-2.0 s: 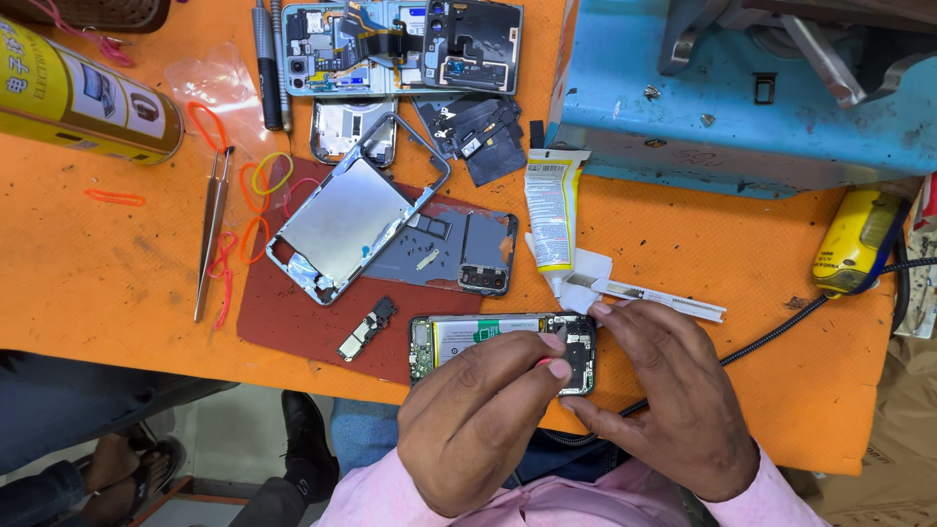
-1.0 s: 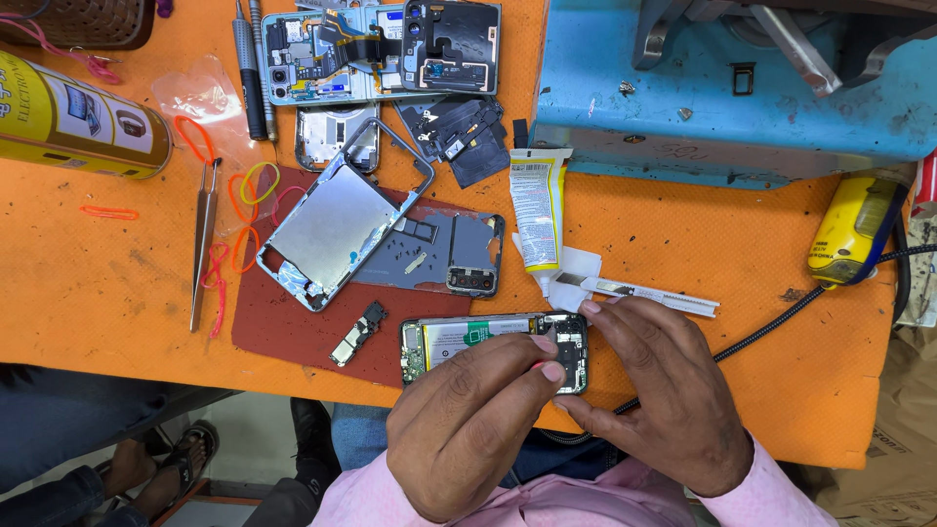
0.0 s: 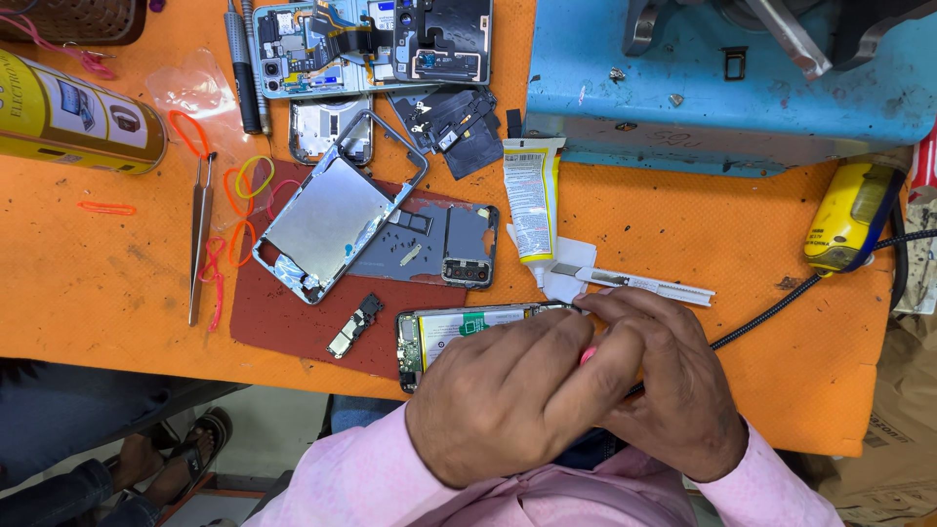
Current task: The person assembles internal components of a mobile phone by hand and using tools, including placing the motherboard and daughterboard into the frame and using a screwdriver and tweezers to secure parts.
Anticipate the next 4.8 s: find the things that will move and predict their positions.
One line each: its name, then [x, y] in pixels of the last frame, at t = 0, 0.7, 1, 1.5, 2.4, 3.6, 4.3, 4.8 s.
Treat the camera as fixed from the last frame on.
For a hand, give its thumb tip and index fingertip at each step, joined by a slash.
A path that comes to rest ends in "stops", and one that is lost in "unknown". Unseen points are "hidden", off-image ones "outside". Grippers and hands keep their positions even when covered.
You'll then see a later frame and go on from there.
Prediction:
red-capped precision screwdriver: [587, 354] [573, 339] [568, 333] [509, 327] [419, 317] [263, 420] [474, 397] [473, 393]
motherboard cover plate with black flap: hidden hidden hidden hidden [535, 353] [523, 339] [613, 345] [632, 325]
left hand: [595, 357]/[616, 321] [573, 357]/[607, 304] [574, 369]/[612, 324] [557, 347]/[587, 287] [454, 327]/[359, 264] [305, 400]/[213, 406] [495, 407]/[484, 382] [478, 413]/[483, 371]
right hand: [565, 388]/[602, 315] [562, 386]/[604, 308] [563, 390]/[599, 310] [563, 393]/[601, 306] [538, 330]/[543, 313] [531, 352]/[534, 321] [622, 350]/[656, 282] [654, 334]/[666, 264]

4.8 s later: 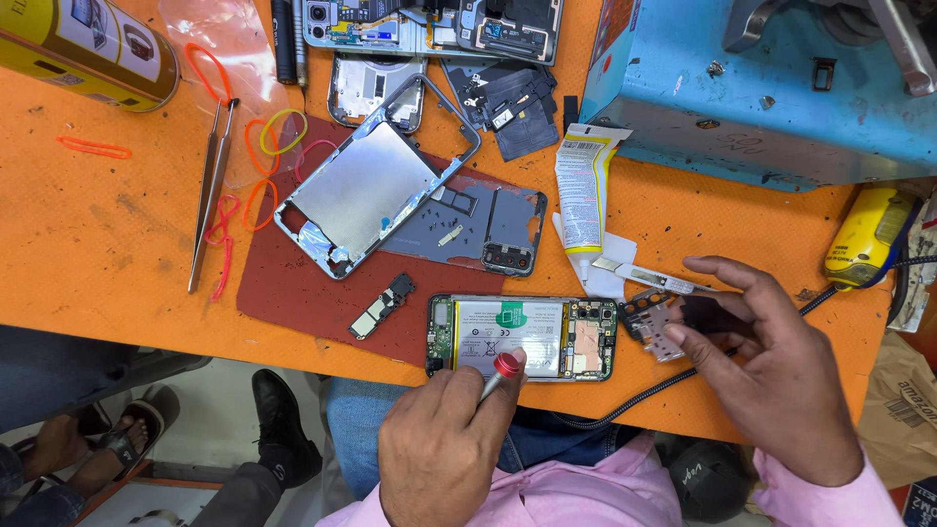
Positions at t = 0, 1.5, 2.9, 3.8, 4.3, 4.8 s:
red-capped precision screwdriver: [496, 379] [26, 211] [102, 228] stops
motherboard cover plate with black flap: [676, 321] [170, 198] stops
opened Vivo phone with exposed battery: [521, 338] [521, 338] [487, 327] [483, 327] [508, 318] [503, 310]
left hand: [502, 400]/[513, 357] [45, 216]/[43, 184] [415, 374]/[389, 352] [416, 377]/[389, 351] [411, 370]/[388, 350] [402, 375]/[378, 356]
right hand: [680, 333]/[698, 266] [611, 376]/[624, 331] [448, 353]/[425, 339] [452, 351]/[429, 337] [476, 382]/[432, 345] [491, 382]/[440, 344]

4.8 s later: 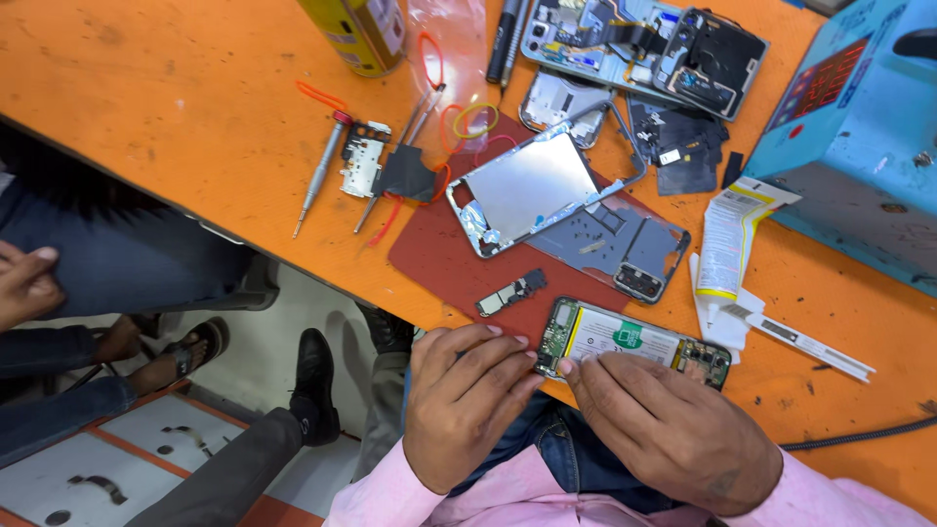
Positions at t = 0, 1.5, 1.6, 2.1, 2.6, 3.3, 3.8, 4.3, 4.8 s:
steel tweezers: [400, 149] [524, 487] [531, 478] [459, 421] [458, 411] [471, 443] [482, 445] [531, 406] [535, 409]
left hand: [534, 382]/[526, 357] [456, 494]/[420, 493] [476, 488]/[444, 467] [521, 427]/[504, 402] [517, 403]/[499, 377] [517, 425]/[505, 406] [522, 418]/[508, 410] [533, 419]/[517, 418] [533, 429]/[529, 413]
right hand: [613, 417]/[577, 365] [596, 472]/[580, 457] [599, 474]/[585, 456] [613, 432]/[605, 410] [602, 413]/[610, 386] [591, 410]/[600, 374] [586, 407]/[596, 368] [570, 398]/[570, 360] [578, 404]/[563, 369]

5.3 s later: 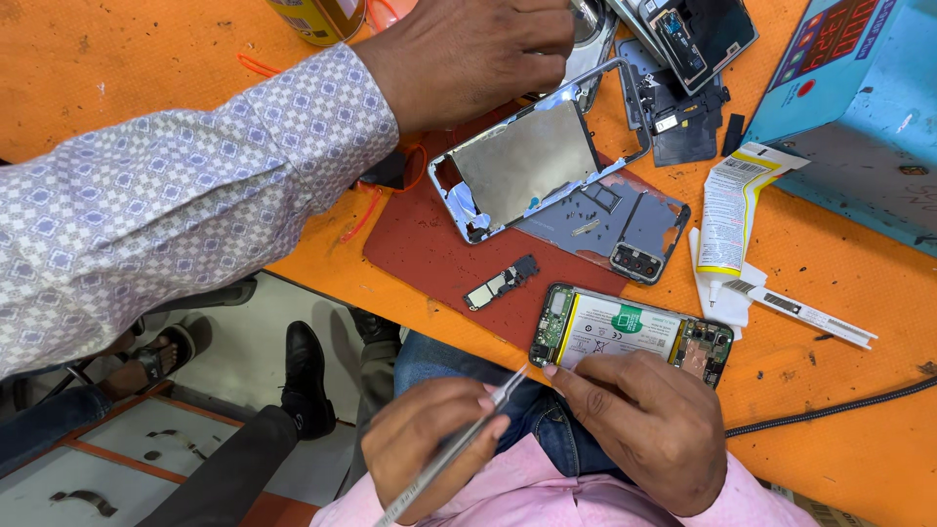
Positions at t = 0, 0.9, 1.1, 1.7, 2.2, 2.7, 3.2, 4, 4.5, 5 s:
steel tweezers: [454, 449] [428, 383] [429, 376] [428, 368] [424, 370] [428, 382] [431, 372] [426, 355] [429, 349] [484, 393]
left hand: [505, 421]/[481, 403] [478, 367]/[478, 359] [481, 359]/[488, 352] [473, 348]/[484, 353] [467, 350]/[477, 354] [486, 370]/[488, 362] [491, 348]/[484, 336] [487, 340]/[493, 338] [492, 334]/[490, 320] [545, 346]/[514, 334]

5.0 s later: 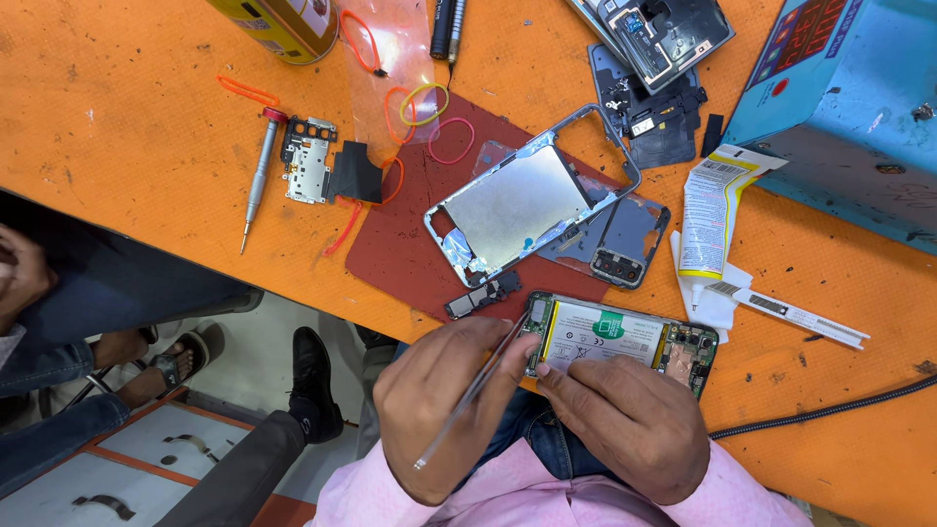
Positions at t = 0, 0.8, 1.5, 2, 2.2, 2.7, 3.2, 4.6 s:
steel tweezers: [471, 391] [430, 315] [398, 335] [446, 357] [398, 372] [393, 308] [395, 268] [400, 267]
small green daughterboard: [536, 334] [536, 334] [518, 347] [579, 378] [612, 377] [689, 397] [690, 401] [747, 386]
opened Vivo phone with exposed battery: [618, 348] [612, 352] [612, 352] [642, 346] stops
left hand: [531, 343]/[499, 332] [498, 305]/[499, 315] [458, 322]/[468, 327] [507, 342]/[517, 347] [464, 336]/[464, 320] [382, 290]/[411, 246] [373, 261]/[401, 217] [666, 397]/[666, 349]
right hand: [554, 404]/[549, 374] [550, 403]/[545, 373] [548, 393]/[560, 370] [596, 397]/[589, 387] [617, 395]/[613, 387] [680, 397]/[694, 391] [679, 398]/[695, 391] [674, 367]/[702, 330]

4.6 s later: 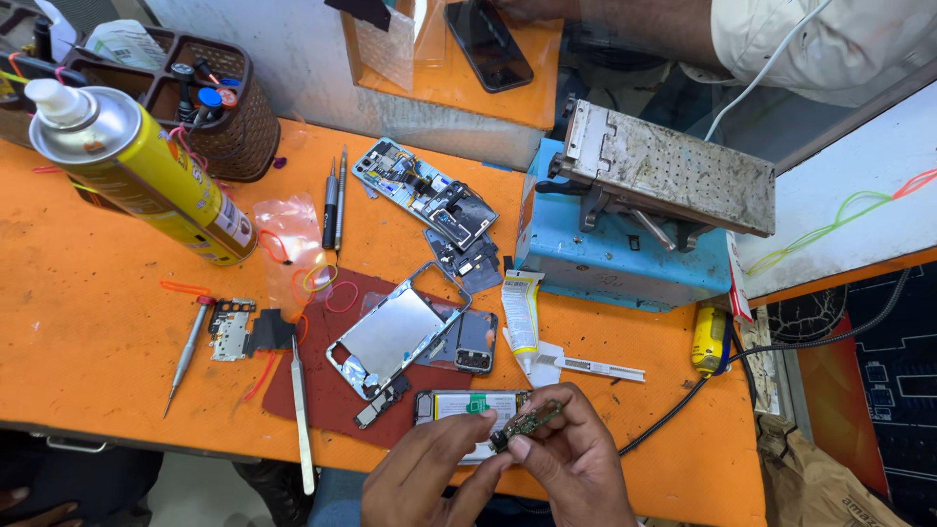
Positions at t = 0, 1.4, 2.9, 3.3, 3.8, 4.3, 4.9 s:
small green daughterboard: [527, 423] [498, 430] [496, 440] [494, 443] [485, 439] [453, 440] [450, 439]
left hand: [503, 457]/[485, 418] [471, 450]/[463, 416] [473, 462]/[459, 429] [470, 461]/[459, 433] [461, 456]/[451, 425] [432, 440]/[420, 417] [438, 443]/[431, 408]
right hand: [518, 440]/[528, 408] [514, 439]/[503, 411] [511, 449]/[500, 423] [510, 452]/[499, 426] [503, 450]/[495, 420] [474, 473]/[480, 455] [465, 483]/[470, 463]

